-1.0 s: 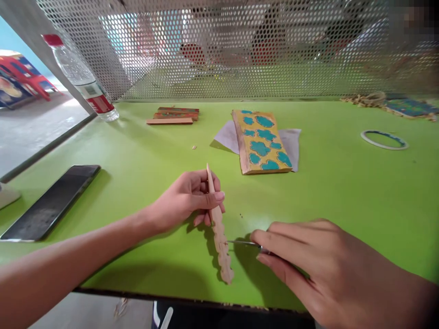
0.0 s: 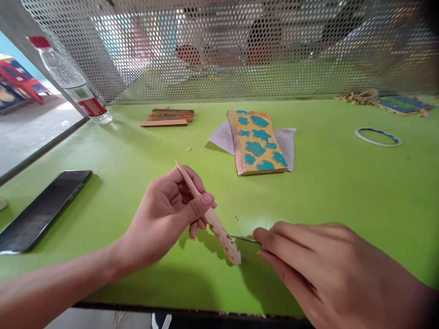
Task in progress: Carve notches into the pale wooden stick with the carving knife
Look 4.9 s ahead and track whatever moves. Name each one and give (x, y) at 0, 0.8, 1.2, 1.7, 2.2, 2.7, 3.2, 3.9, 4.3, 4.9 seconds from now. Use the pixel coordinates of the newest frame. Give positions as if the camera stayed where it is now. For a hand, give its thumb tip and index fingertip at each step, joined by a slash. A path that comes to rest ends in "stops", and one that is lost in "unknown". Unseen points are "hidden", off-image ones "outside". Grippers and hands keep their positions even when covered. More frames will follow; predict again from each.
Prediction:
dark-handled carving knife: (263, 245) (267, 245) (266, 243) (267, 246) (264, 245) (267, 242) (267, 232) (259, 239) (259, 240) (251, 241)
left hand: (222, 199)/(201, 198) (221, 197)/(204, 197) (221, 196)/(204, 196) (219, 197)/(202, 196) (220, 198)/(202, 198) (220, 198)/(202, 199) (217, 189)/(203, 189) (222, 189)/(205, 189) (222, 190)/(204, 190) (226, 194)/(204, 193)
right hand: (275, 250)/(252, 244) (267, 248)/(258, 257) (265, 245)/(251, 245) (269, 248)/(255, 251) (281, 251)/(256, 245) (262, 248)/(252, 250) (258, 239)/(258, 246) (263, 242)/(253, 245) (265, 242)/(248, 239) (270, 250)/(251, 248)

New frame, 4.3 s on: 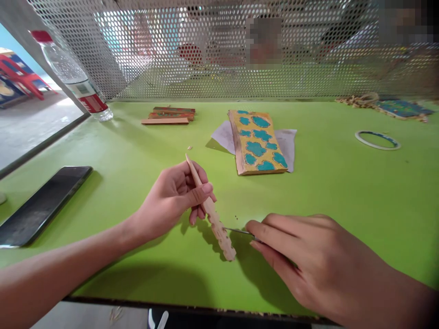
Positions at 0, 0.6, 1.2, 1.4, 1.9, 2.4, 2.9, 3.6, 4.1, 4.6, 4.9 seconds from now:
dark-handled carving knife: (257, 239) (250, 240) (251, 241) (252, 241) (261, 245) (266, 246) (267, 233) (257, 247) (256, 245) (253, 244) (258, 243)
left hand: (222, 188)/(204, 188) (226, 192)/(204, 190) (227, 190)/(207, 187) (225, 192)/(206, 190) (223, 200)/(206, 192) (218, 197)/(206, 191) (217, 185)/(212, 183) (224, 197)/(208, 188) (224, 194)/(208, 190) stops
right hand: (263, 241)/(247, 238) (268, 249)/(250, 246) unknown

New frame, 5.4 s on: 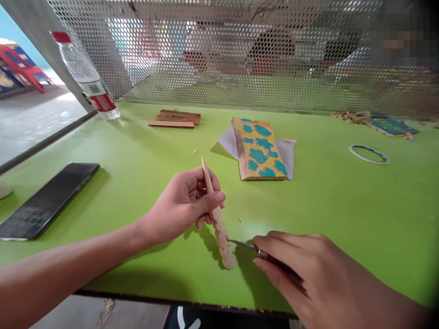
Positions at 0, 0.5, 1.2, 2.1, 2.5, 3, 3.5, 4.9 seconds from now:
dark-handled carving knife: (262, 253) (259, 250) (257, 246) (258, 251) (259, 249) (257, 244) (259, 244) (261, 240)
right hand: (266, 254)/(265, 274) (255, 253)/(251, 265) (247, 256)/(269, 275) (252, 257)/(252, 271) (245, 269)/(273, 278) (252, 251)/(248, 259) (252, 249)/(252, 259) (257, 246)/(248, 247)

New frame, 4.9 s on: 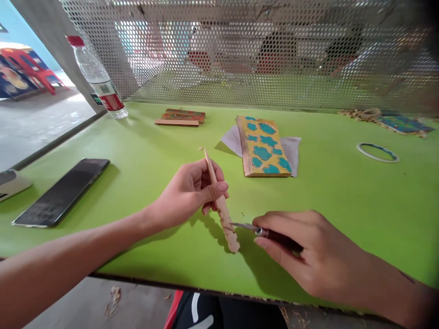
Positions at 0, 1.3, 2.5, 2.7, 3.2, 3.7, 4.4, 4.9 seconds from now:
dark-handled carving knife: (263, 232) (260, 234) (258, 233) (257, 229) (256, 227) (259, 232) (258, 228) (260, 233)
right hand: (260, 237)/(251, 238) (253, 237)/(267, 258) (255, 240)/(254, 248) (251, 234)/(262, 249) (252, 234)/(261, 244) (254, 238)/(256, 248) (248, 239)/(269, 249) (257, 238)/(259, 250)

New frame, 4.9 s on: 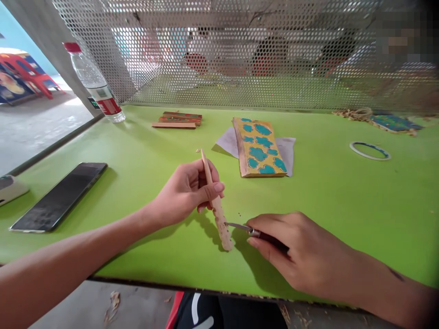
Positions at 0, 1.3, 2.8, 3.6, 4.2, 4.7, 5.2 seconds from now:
pale notched wooden stick: (216, 203) (216, 207) (220, 212) stops
left hand: (233, 188)/(214, 186) (237, 193)/(216, 190) (236, 192)/(219, 189) (238, 192)/(219, 189) stops
right hand: (253, 238)/(256, 249) (254, 240)/(252, 249) (252, 233)/(250, 238) (253, 241)/(250, 243) (253, 241)/(252, 246) (258, 240)/(255, 245) (259, 242)/(257, 248)

